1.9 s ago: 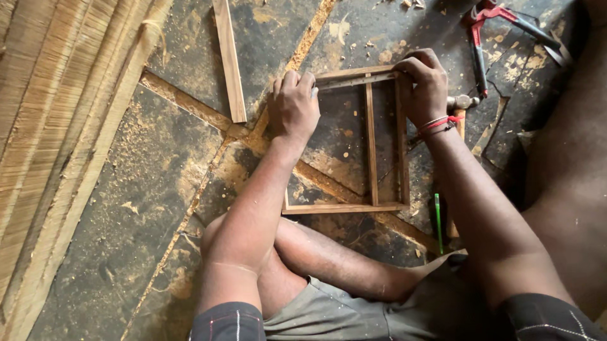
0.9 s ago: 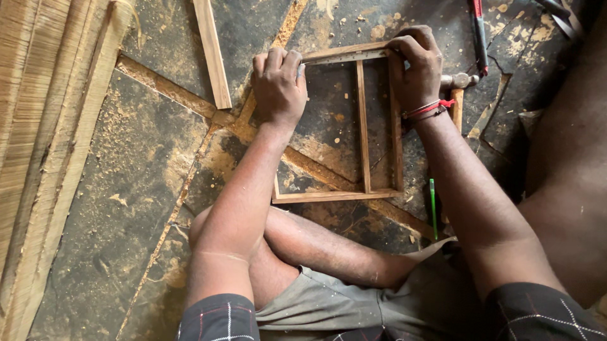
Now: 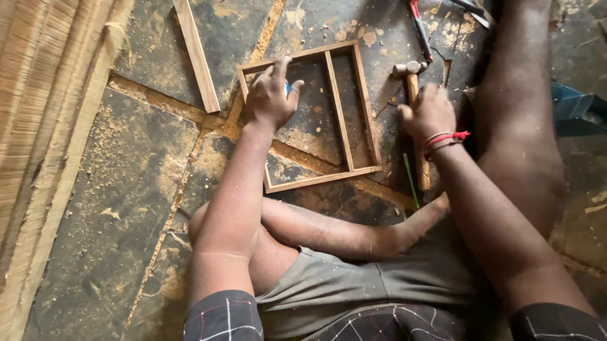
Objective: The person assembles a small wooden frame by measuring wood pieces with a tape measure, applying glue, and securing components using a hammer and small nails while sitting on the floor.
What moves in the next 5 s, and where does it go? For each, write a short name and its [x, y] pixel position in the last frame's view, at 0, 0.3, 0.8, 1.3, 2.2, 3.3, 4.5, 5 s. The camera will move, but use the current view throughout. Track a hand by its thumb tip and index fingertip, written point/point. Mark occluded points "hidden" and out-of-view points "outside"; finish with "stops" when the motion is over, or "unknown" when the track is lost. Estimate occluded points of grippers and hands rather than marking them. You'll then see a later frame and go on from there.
small wooden frame with divider: [311, 117] [314, 120] [310, 123] [307, 120] [310, 117] [310, 115] [311, 113] [305, 85]
ball-peen hammer with wooden handle: [416, 121] [419, 110] [365, 122] [359, 118] [365, 88] [354, 78] [437, 131] [419, 121]
left hand: [300, 79]/[287, 52] [296, 89]/[299, 52] [290, 82]/[292, 54] [292, 81]/[295, 51] [347, 102]/[330, 91] [345, 100]/[330, 88] [352, 127]/[320, 118] [334, 107]/[329, 100]
right hand: [401, 109]/[427, 94] [417, 98]/[416, 94] [360, 99]/[361, 73] [359, 100]/[364, 72] [371, 104]/[371, 70] [357, 94]/[358, 62] [433, 129]/[434, 104] [413, 134]/[423, 93]

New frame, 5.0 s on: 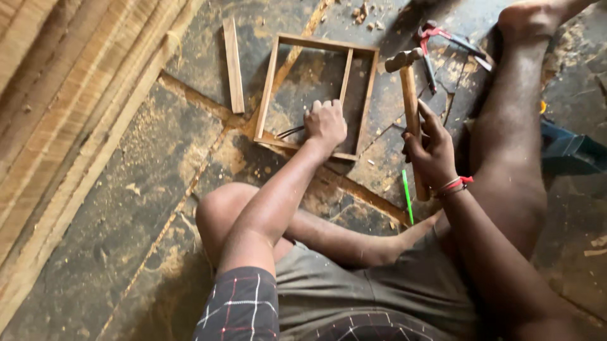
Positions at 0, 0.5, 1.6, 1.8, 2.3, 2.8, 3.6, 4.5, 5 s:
small wooden frame with divider: [317, 96] [314, 93] [315, 88] [315, 90] [324, 85] [324, 110] [311, 103] stops
ball-peen hammer with wooden handle: [412, 121] [381, 68] [380, 64] [381, 71] [423, 131] [420, 139] [427, 130] stops
left hand: [340, 117]/[336, 110] [340, 116]/[339, 84] [340, 112]/[338, 82] [340, 113]/[339, 80] [272, 91]/[260, 83] [274, 135]/[260, 129] [297, 60]/[294, 54] [283, 55]/[280, 50] [283, 55]/[279, 51]
right hand: [407, 137]/[417, 103] [379, 79]/[379, 46] [382, 77]/[382, 48] [380, 86]/[379, 55] [418, 130]/[419, 131] [419, 140]/[429, 137] [370, 56]/[364, 53] stops

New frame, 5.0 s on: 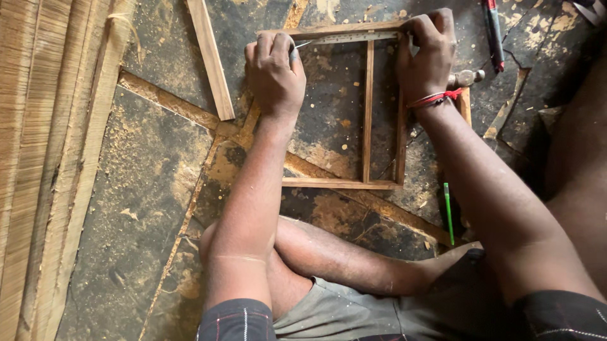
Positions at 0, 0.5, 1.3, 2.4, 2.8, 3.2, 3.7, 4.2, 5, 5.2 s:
small wooden frame with divider: [334, 106] [332, 106] [350, 101] [436, 248] [450, 248] [447, 255] [397, 210] [383, 111] [357, 111] [357, 111]
white tape measure: [286, 53] [288, 56] [235, 67] [265, 175] [265, 175] [265, 175] [265, 175] [265, 175] [283, 80] [366, 103]
left hand: [294, 46]/[289, 43] [294, 48]/[289, 45] [240, 46]/[241, 42] [471, 153]/[474, 145] [472, 166]/[470, 161] [470, 177]/[471, 175] [424, 224]/[419, 135] [305, 60]/[321, 28] [295, 77]/[287, 52] [366, 102]/[370, 79]
right hand: [410, 34]/[409, 31] [407, 36]/[406, 31] [418, 57]/[428, 47] [512, 199]/[496, 190] [508, 197]/[495, 191] [504, 206]/[492, 197] [450, 138]/[458, 122] [451, 102]/[461, 104] [421, 98]/[421, 89] [384, 89]/[376, 69]

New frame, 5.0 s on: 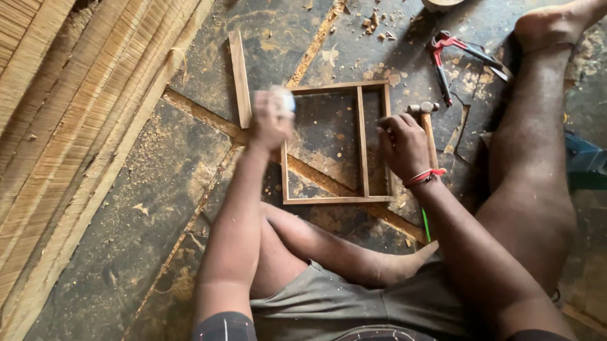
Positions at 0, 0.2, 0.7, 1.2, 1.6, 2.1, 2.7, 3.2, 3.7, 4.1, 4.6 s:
white tape measure: [282, 102] [342, 120] [278, 93] [287, 99] [292, 98] [295, 99] [296, 102] [296, 104] [297, 104] [276, 90] [260, 117]
left hand: [287, 113]/[281, 95] [341, 133]/[344, 117] [278, 110]/[287, 85] [278, 124]/[295, 99] [279, 119]/[299, 97] [283, 119]/[302, 98] [286, 123]/[305, 99] [288, 125]/[305, 100] [291, 122]/[307, 98] [279, 99]/[282, 70] [275, 99]/[283, 82]
right hand: [381, 127]/[381, 121] [354, 118]/[348, 103] [375, 86]/[376, 83] [374, 88]/[373, 84] [376, 87]/[375, 84] [376, 87]/[376, 84] [374, 88]/[375, 84] [376, 88]/[376, 85] [377, 89]/[376, 87] [360, 105]/[369, 72] [350, 110]/[357, 99]

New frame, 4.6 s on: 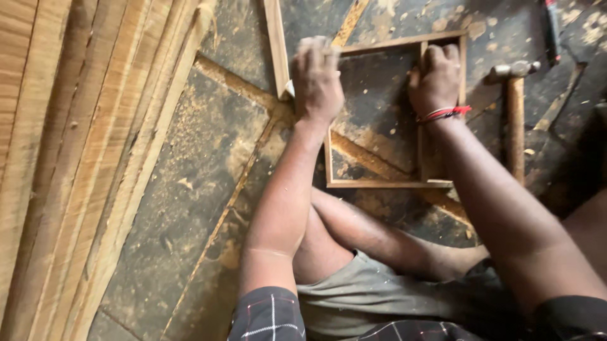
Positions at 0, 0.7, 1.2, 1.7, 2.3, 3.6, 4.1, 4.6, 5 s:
white tape measure: [292, 89] [292, 89] [292, 89] [292, 89] [292, 89] [301, 80] [406, 89] [359, 72] [362, 70]
left hand: [320, 63]/[331, 40] [416, 47]/[411, 28] [414, 48]/[409, 27] [414, 46]/[410, 30] [413, 45]/[411, 26] [309, 84]/[293, 74] [404, 92]/[417, 72] [357, 81]/[375, 56] [361, 86]/[376, 57]
right hand: [415, 70]/[426, 57] [417, 69]/[424, 57] [416, 68]/[423, 55] [414, 68]/[418, 60] [415, 67]/[420, 63] [435, 89]/[446, 72] [423, 92]/[422, 73] [483, 44]/[481, 40] [487, 40]/[484, 35]

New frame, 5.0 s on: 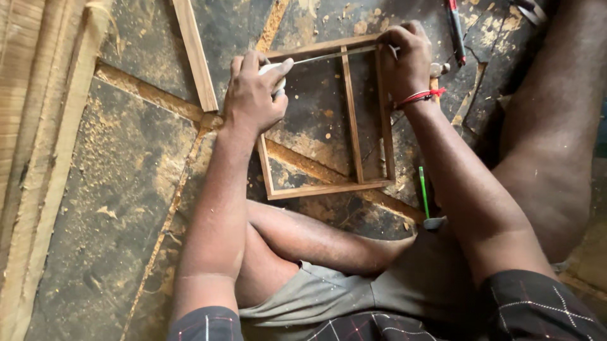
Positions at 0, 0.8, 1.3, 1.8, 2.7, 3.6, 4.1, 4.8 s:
small wooden frame with divider: [325, 117] [326, 117] [325, 117] [327, 120] [328, 130] [327, 124] [326, 125] [330, 118]
white tape measure: [272, 79] [280, 80] [281, 78] [276, 74] [227, 89] stops
left hand: [276, 95]/[286, 65] [283, 96]/[292, 66] [286, 94]/[294, 63] [277, 86]/[282, 42] [323, 56]/[338, 43] [321, 53]/[322, 43] [326, 52]/[322, 46] [262, 61]/[265, 39]
right hand: [386, 45]/[383, 40] [381, 45]/[382, 40] [383, 46]/[381, 40] [368, 62]/[383, 21] [341, 79]/[353, 68] [338, 78]/[348, 73] [339, 77]/[348, 71] [352, 65]/[361, 49]

